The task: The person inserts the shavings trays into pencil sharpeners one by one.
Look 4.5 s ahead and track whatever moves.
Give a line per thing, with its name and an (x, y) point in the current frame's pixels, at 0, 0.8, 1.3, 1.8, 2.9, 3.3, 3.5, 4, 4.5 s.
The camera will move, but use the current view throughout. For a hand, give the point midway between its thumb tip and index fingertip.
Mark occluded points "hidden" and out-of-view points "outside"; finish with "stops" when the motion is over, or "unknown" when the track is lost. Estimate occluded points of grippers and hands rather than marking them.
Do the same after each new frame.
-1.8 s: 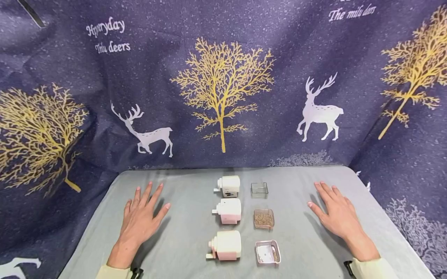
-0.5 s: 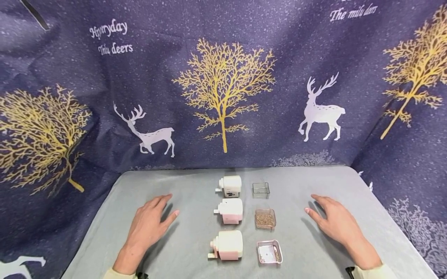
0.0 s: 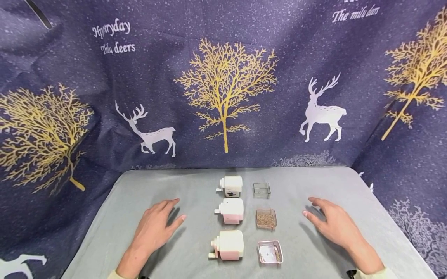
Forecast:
clear pink shavings tray: (270, 253) (270, 253) (270, 253) (270, 253) (270, 253) (270, 252) (270, 252) (267, 251) (261, 250)
left hand: (181, 208) (197, 216) (207, 224) (216, 231) (227, 242) stops
right hand: (306, 206) (299, 211) (291, 217) (282, 233) (276, 252) (277, 256) (277, 256) (274, 255) (267, 253)

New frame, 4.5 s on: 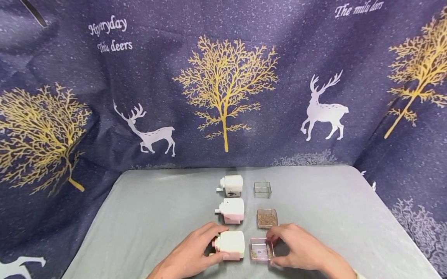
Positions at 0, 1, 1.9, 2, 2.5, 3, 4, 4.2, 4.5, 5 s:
clear pink shavings tray: (262, 250) (252, 250) (251, 249) (250, 249) (249, 249) (248, 250) stops
right hand: (268, 253) (259, 253) (255, 253) (254, 252) (251, 253) (248, 252) (245, 254) (244, 254) (243, 255) (240, 255)

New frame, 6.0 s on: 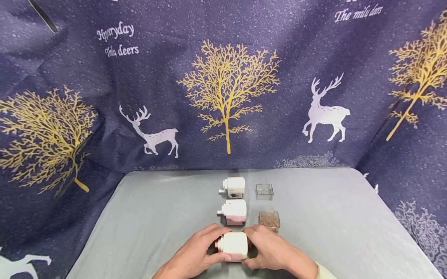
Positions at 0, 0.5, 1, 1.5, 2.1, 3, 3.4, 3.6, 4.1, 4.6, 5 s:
left hand: (230, 245) (231, 245) (230, 245) (229, 244) (225, 233) (220, 215) (224, 209) (225, 207) stops
right hand: (241, 254) (242, 254) (243, 255) (242, 254) (251, 238) (267, 216) (270, 216) (272, 216) (274, 219) stops

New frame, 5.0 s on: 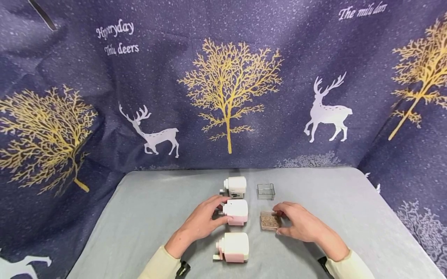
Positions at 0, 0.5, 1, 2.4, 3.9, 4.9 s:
brown translucent shavings tray: (271, 221) (268, 220) (264, 219) (256, 218) (251, 217) (249, 217)
right hand: (275, 223) (272, 223) (268, 222) (259, 220) (252, 219) (249, 219)

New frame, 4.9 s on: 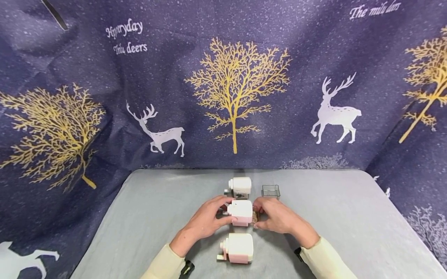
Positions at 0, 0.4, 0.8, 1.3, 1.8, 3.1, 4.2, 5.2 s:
left hand: (234, 209) (234, 209) (234, 210) (234, 210) (234, 210) (235, 210) (231, 196) (231, 183)
right hand: (254, 220) (252, 221) (251, 221) (249, 220) (247, 220) (247, 220) (260, 199) (270, 190)

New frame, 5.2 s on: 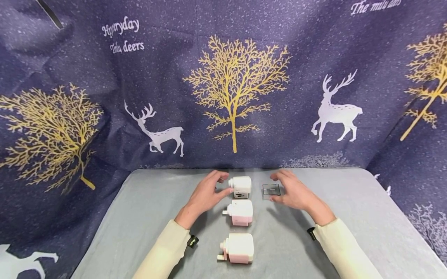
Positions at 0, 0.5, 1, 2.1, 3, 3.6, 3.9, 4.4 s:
clear gray shavings tray: (271, 191) (271, 191) (271, 191) (268, 191) (262, 191) (258, 191) stops
right hand: (270, 190) (273, 190) (277, 191) (275, 193) (268, 192) (263, 192) stops

